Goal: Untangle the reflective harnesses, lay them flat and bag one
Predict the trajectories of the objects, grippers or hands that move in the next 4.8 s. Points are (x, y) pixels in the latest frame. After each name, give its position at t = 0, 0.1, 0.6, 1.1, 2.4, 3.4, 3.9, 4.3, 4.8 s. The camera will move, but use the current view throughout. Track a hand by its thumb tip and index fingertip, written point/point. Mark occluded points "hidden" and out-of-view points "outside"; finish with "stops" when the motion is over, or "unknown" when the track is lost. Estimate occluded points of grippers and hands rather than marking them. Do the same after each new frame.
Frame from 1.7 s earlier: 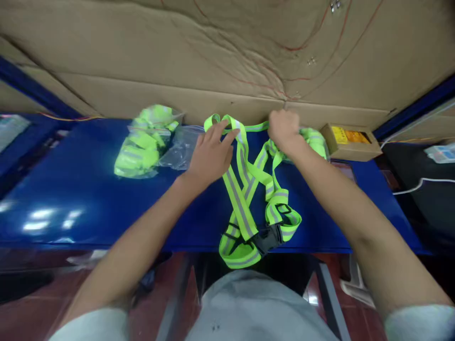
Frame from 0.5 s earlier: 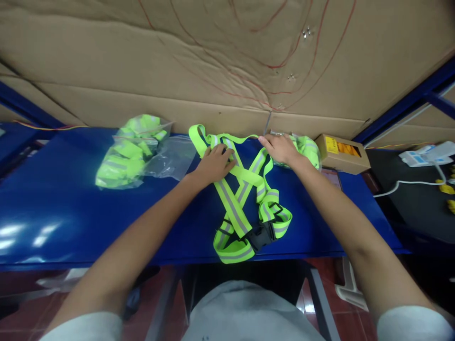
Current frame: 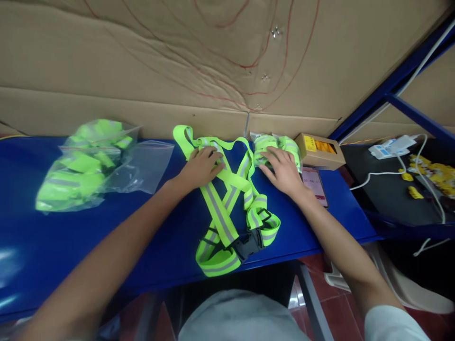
neon green reflective harness with black buckle: (233, 196) (233, 196) (231, 198) (234, 192) (205, 199) (217, 198) (214, 199) (214, 197) (216, 202)
left hand: (222, 164)/(223, 158) (222, 165)/(223, 159) (226, 170)/(225, 160) (190, 168)/(186, 153) (184, 163)/(190, 158) (199, 183)/(207, 178) (189, 174)/(193, 164) (234, 228)/(236, 212) (232, 235)/(232, 214)
right hand: (263, 165)/(262, 155) (262, 166)/(261, 156) (238, 151)/(239, 139) (254, 132)/(256, 131) (232, 168)/(231, 163) (236, 149)/(232, 151) (236, 146)/(231, 147) (245, 191)/(236, 184) (246, 213)/(237, 209)

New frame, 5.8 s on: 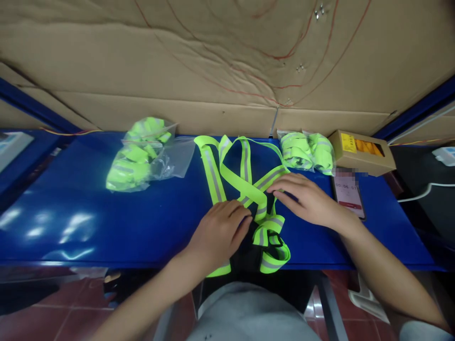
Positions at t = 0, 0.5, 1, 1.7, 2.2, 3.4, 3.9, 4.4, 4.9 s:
neon green reflective harness with black buckle: (246, 199) (246, 199) (242, 205) (240, 203) (240, 206) (240, 203) (241, 204) (240, 203) (240, 200)
left hand: (253, 224)/(253, 218) (252, 231)/(253, 216) (230, 163)/(231, 164) (236, 130)/(227, 135) (242, 133)/(239, 137) (230, 125)/(223, 139) (235, 131)/(230, 134) (245, 140)/(237, 133) (241, 140)/(235, 141)
right hand: (274, 197)/(264, 197) (228, 174)/(240, 164) (236, 168)/(237, 166) (245, 178)/(244, 171) (249, 184)/(249, 176) (257, 178)/(246, 195) (254, 185)/(256, 179) (256, 187)/(251, 178) (255, 154)/(259, 141)

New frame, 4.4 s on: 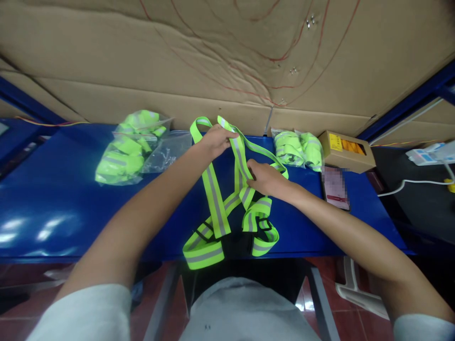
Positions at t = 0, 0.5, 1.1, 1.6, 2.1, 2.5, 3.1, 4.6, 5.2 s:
neon green reflective harness with black buckle: (235, 197) (235, 195) (235, 195) (234, 196) (235, 195) (235, 197) (238, 192) (245, 189) (245, 190)
left hand: (240, 136)/(233, 129) (236, 136)/(231, 137) (235, 149)/(232, 145) (225, 151)/(221, 151) (235, 138)/(239, 128) (243, 151)/(227, 125) (265, 269)/(267, 251) (248, 263)/(241, 231) (242, 255)/(245, 250)
right hand: (250, 182)/(246, 173) (250, 150)/(253, 138) (238, 137)/(232, 138) (247, 138)/(236, 132) (252, 136)/(242, 132) (244, 149)/(238, 150) (243, 165)/(236, 156) (273, 254)/(282, 223) (270, 256)/(265, 245)

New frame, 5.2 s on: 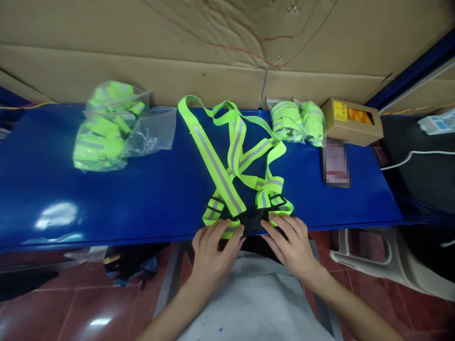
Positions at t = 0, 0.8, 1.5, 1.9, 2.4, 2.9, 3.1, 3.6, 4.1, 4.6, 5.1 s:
neon green reflective harness with black buckle: (240, 170) (241, 177) (241, 175) (241, 170) (244, 171) (250, 175) (250, 170) (247, 169) (249, 178) (243, 178) (243, 173)
left hand: (239, 233)/(241, 228) (232, 243)/(239, 224) (244, 232)/(242, 214) (231, 215)/(239, 213) (237, 217)/(242, 214) (247, 233)/(250, 219) (251, 214)/(248, 206) (251, 215)/(252, 218) (250, 253)/(259, 255) (262, 190)/(277, 173) (260, 170)/(268, 153)
right hand: (266, 233)/(262, 223) (278, 242)/(270, 236) (267, 222)/(259, 218) (260, 209)/(253, 207) (258, 234)/(248, 213) (269, 227)/(258, 215) (265, 211)/(266, 201) (268, 212)/(265, 198) (269, 244)/(257, 220) (267, 234)/(265, 240) (266, 235)/(262, 236)

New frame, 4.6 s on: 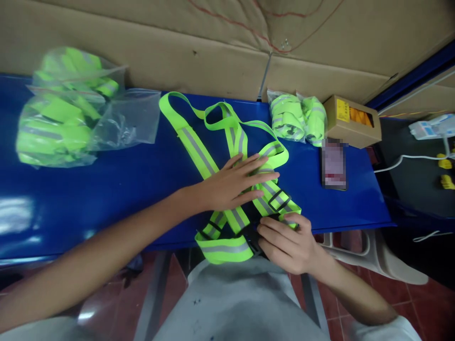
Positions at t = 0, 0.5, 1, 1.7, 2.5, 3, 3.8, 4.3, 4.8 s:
neon green reflective harness with black buckle: (240, 180) (240, 173) (238, 171) (245, 166) (246, 160) (242, 160) (240, 162) (235, 159) (234, 158)
left hand: (261, 194)/(277, 175) (258, 171)/(267, 152) (223, 182)/(222, 185) (223, 193)/(226, 183) (218, 161)/(221, 160) (206, 217)/(213, 211) (252, 237)/(259, 231) (252, 225)/(252, 207) (251, 224)/(246, 210)
right hand: (265, 244)/(262, 249) (263, 241)/(259, 243) (264, 233)/(260, 225) (254, 247)/(248, 234) (237, 246)/(229, 235) (242, 244)/(229, 240) (268, 178)/(279, 189) (269, 174)/(273, 181) (268, 174)/(273, 177)

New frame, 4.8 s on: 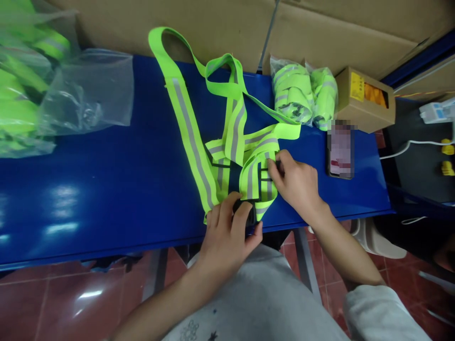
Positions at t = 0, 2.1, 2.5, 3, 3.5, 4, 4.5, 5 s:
left hand: (252, 218)/(247, 204) (269, 242)/(272, 216) (269, 243)/(272, 217) (268, 244)/(272, 219) (268, 243)/(271, 218) stops
right hand: (270, 163)/(275, 166) (240, 40)/(242, 42) (245, 67)/(234, 71) (217, 124)/(211, 97) (208, 87)/(211, 88) (231, 155)/(251, 151) (223, 114)/(221, 123) (279, 158)/(264, 152)

